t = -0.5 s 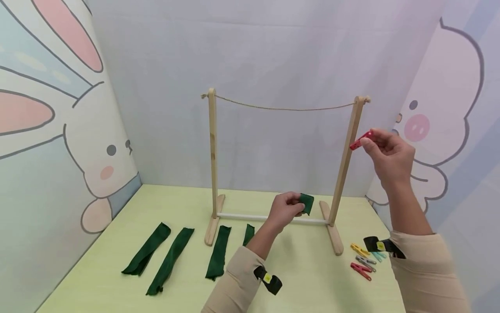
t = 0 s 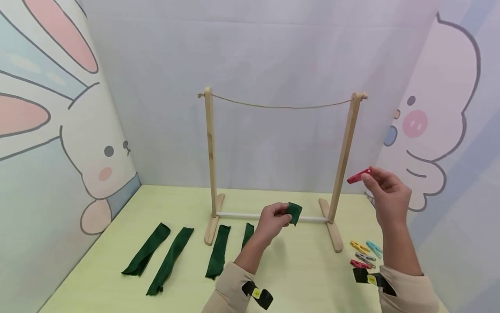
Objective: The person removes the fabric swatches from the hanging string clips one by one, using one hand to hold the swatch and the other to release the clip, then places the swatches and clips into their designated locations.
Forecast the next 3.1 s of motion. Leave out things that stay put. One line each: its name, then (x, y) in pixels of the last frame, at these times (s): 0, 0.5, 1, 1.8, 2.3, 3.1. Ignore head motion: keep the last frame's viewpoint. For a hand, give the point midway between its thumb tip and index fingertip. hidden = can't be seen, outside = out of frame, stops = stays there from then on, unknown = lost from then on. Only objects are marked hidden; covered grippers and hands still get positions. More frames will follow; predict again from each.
dark green fabric swatch: (294, 213) (278, 218) (275, 223) (270, 243) (271, 248) hidden
red clothespin: (359, 177) (357, 211) (352, 227) (349, 250) (353, 260) hidden
left hand: (292, 214) (276, 219) (274, 224) (269, 255) (269, 265) unknown
right hand: (372, 173) (369, 211) (365, 229) (361, 251) (364, 262) unknown

